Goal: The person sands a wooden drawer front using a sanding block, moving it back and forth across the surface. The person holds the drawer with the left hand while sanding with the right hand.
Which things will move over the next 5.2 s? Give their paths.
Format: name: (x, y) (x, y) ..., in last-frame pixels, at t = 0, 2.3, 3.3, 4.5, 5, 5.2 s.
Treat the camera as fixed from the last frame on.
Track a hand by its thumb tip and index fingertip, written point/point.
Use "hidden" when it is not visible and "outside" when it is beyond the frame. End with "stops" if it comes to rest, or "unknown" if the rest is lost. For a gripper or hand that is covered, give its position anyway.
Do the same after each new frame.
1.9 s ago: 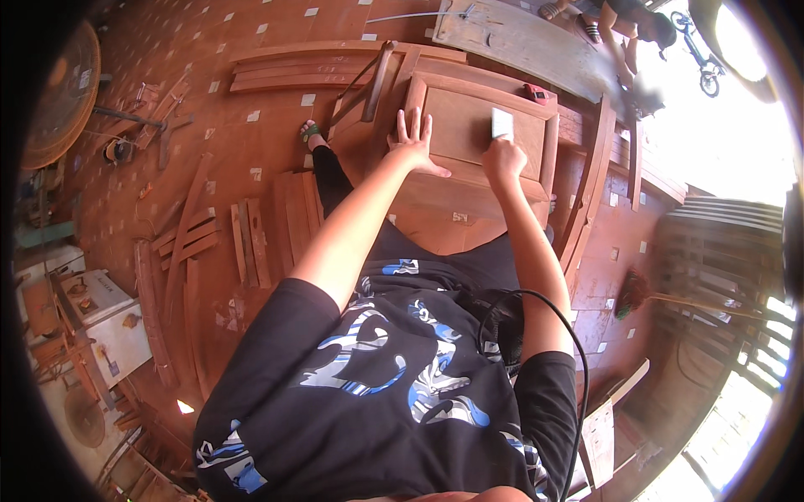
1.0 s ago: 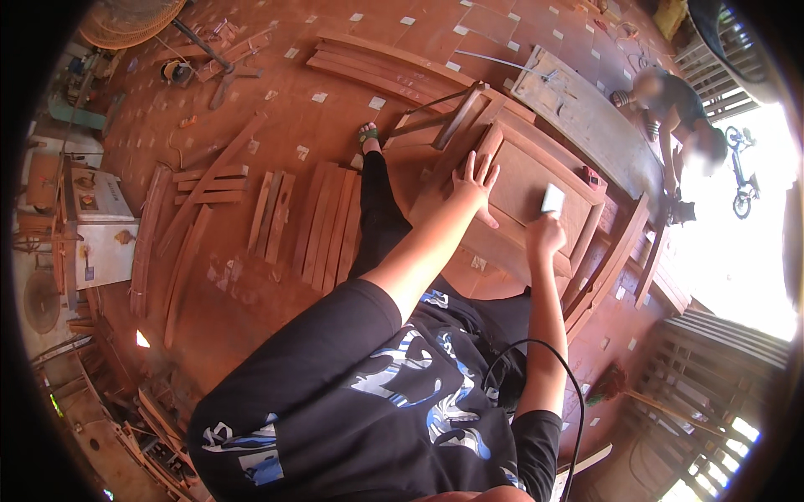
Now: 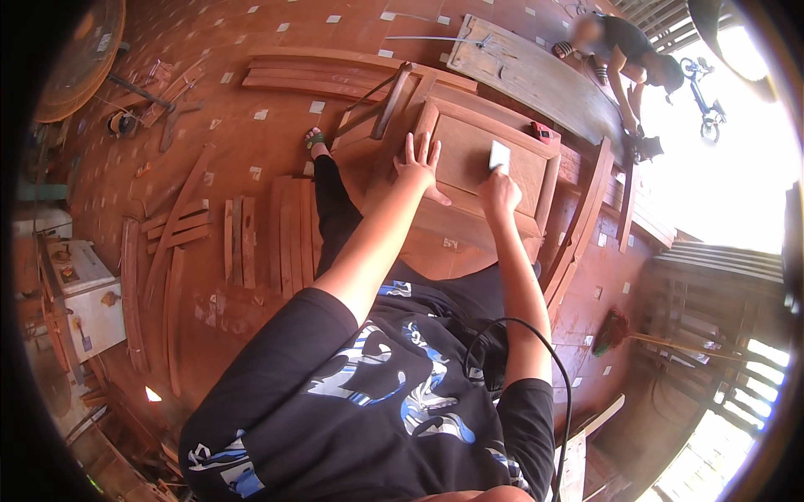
flat rectangular metal scraper blade: (499, 159) (466, 154) (462, 147) (521, 154) (481, 153) (497, 144)
right hand: (493, 181)/(499, 176) (468, 171)/(472, 177) (464, 166)/(467, 169) (514, 168)/(515, 171) (475, 179)/(484, 170) (491, 161)/(490, 162)

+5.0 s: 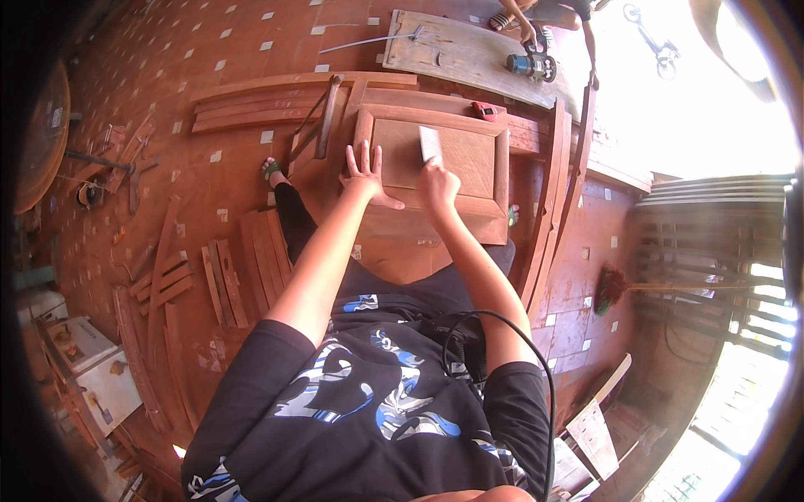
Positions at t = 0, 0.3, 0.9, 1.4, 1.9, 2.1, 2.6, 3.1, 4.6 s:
flat rectangular metal scraper blade: (431, 147) (444, 135) (423, 145) (493, 142) (416, 143) (452, 132) (450, 144) (492, 133) (419, 148)
right hand: (430, 174)/(437, 164) (440, 153)/(441, 154) (424, 168)/(428, 168) (489, 162)/(494, 156) (424, 162)/(425, 161) (452, 151)/(452, 147) (446, 171)/(452, 155) (485, 154)/(489, 147) (427, 167)/(431, 158)

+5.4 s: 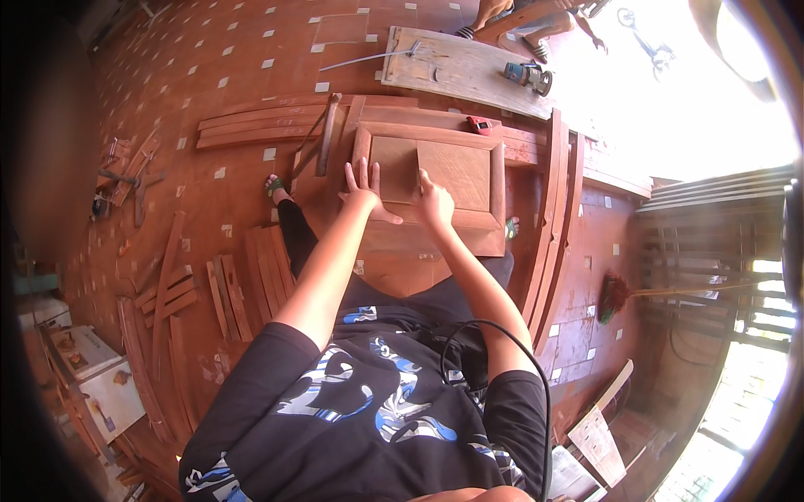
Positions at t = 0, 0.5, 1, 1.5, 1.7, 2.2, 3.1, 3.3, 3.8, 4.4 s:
flat rectangular metal scraper blade: (420, 162) (474, 160) (405, 164) (464, 160) (429, 166) (464, 158) (457, 159) (453, 161) (403, 165) (425, 177)
right hand: (420, 187)/(422, 174) (472, 186)/(478, 176) (411, 185)/(416, 190) (463, 186)/(468, 185) (433, 196)/(442, 183) (463, 175)/(466, 174) (457, 179)/(460, 174) (451, 192)/(459, 175) (409, 188)/(412, 187) (439, 209)/(439, 187)

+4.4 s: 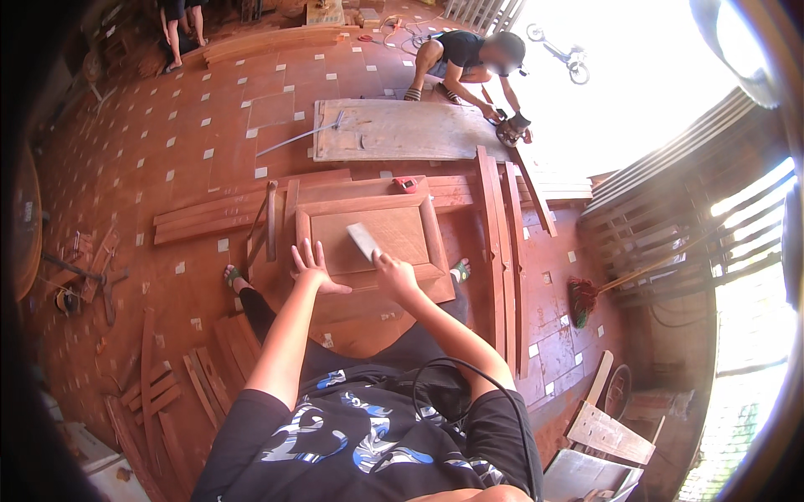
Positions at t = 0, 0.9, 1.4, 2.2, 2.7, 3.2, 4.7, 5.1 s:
flat rectangular metal scraper blade: (364, 243) (329, 235) (358, 244) (339, 225) (349, 227) (363, 252) (349, 230) (372, 253)
left hand: (350, 295)/(315, 242) (339, 246)/(330, 250) (360, 258)/(357, 252) (334, 238)/(335, 229) (350, 236)/(345, 234) (360, 255)/(356, 255) (343, 238)/(345, 232) (370, 262)/(366, 258)
right hand: (384, 270)/(379, 250) (401, 252)/(424, 229) (386, 274)/(420, 231) stops

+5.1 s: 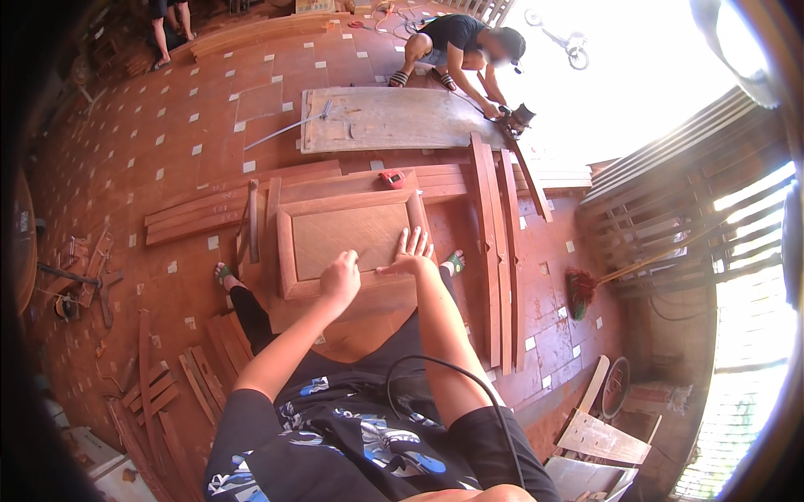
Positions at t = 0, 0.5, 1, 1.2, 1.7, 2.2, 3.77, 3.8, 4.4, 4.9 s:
flat rectangular metal scraper blade: (357, 254) (307, 219) (351, 245) (309, 244) (342, 239) (308, 241) (334, 237) (327, 232) (322, 227) (352, 243)
left hand: (354, 263)/(351, 259) (313, 227)/(307, 222) (353, 236)/(344, 236) (310, 229)/(303, 231) (345, 230)/(338, 232) (310, 234)/(306, 235) (339, 239)/(335, 241) (332, 234)/(328, 237) (327, 242)/(327, 243) (360, 241)/(354, 238)

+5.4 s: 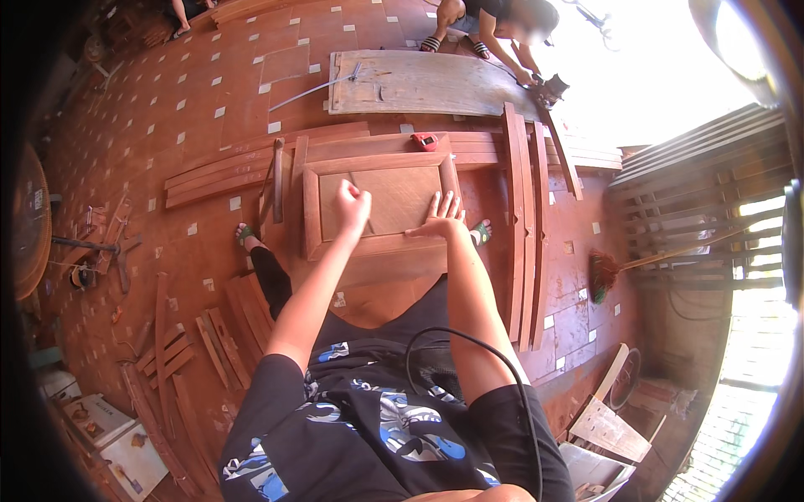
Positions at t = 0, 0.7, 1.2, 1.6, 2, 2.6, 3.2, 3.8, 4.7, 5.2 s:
flat rectangular metal scraper blade: (361, 203) (406, 204) (376, 202) (425, 188) (393, 191) (412, 194) (425, 196) (395, 214) (404, 218) (400, 212)
left hand: (363, 193)/(357, 195) (410, 199)/(403, 199) (378, 198)/(370, 199) (371, 207)/(352, 186) (344, 205)/(325, 190) (350, 205)/(327, 189) (369, 214)/(337, 189) (374, 249)/(337, 201) unknown

